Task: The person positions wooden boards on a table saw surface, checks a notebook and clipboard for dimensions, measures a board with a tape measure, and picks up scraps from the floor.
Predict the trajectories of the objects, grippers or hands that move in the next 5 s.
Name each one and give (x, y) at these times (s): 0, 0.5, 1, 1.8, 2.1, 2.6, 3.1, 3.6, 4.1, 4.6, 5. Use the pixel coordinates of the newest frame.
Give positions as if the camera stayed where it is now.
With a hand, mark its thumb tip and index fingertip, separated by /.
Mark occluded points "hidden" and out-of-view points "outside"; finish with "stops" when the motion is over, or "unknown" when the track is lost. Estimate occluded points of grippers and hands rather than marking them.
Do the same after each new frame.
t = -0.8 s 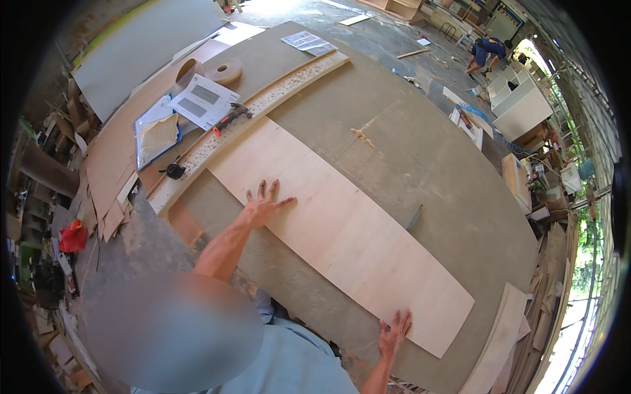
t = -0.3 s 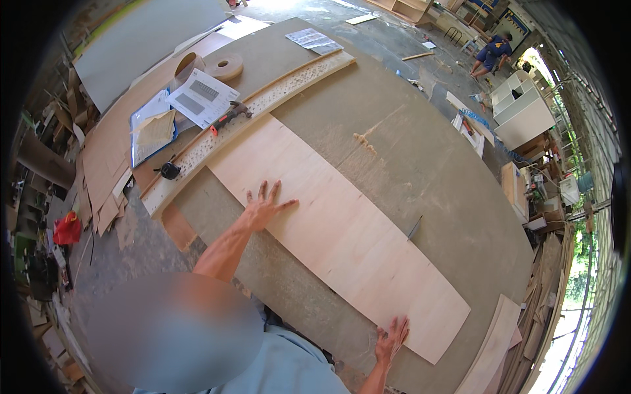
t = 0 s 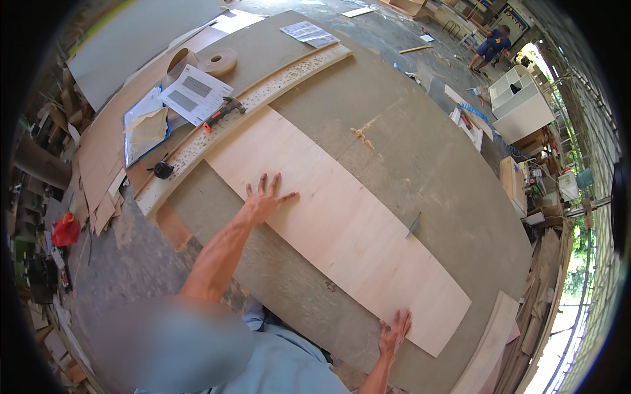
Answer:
long plywood board: (314, 197) (319, 191) (326, 184) (342, 177) (339, 177) (344, 171) (351, 167) (356, 163) (362, 158) (369, 153) (374, 148)
short plywood offcut: hidden hidden hidden hidden hidden hidden hidden hidden hidden (450, 246) (458, 260)
left hand: (264, 204)/(297, 193) (263, 203)/(302, 186) (267, 195)/(309, 180) (274, 185)/(315, 172) (275, 182)/(317, 169) (282, 176)/(322, 164) (287, 172)/(325, 157) (292, 165)/(329, 151) (297, 158)/(334, 147) unknown
right hand: (381, 321)/(398, 310) (386, 316)/(403, 304) (392, 308)/(408, 297) unknown

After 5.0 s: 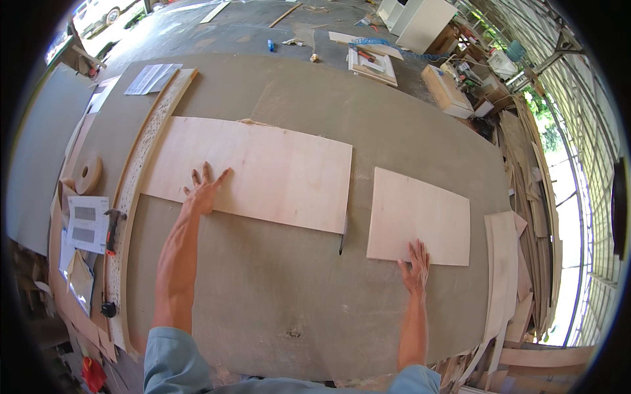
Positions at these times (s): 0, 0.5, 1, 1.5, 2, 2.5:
long plywood board: (251, 173) (270, 133) stops
short plywood offcut: (421, 218) (419, 295) (412, 314) (396, 304) (388, 294) (412, 308)
narrow plywood strip: (501, 274) (501, 274) (501, 274) (501, 274) (493, 281) (497, 288)
left hand: (200, 207)/(227, 170) (214, 159)/(237, 130) (231, 227)/(232, 221) (353, 310)/(342, 290) (338, 326)/(322, 315) (345, 348)/(327, 343)
right hand: (401, 261)/(410, 244) (405, 338)/(410, 331) (397, 360)/(405, 356) (460, 337)/(458, 337) (468, 326)/(471, 325) (441, 320)/(451, 313)

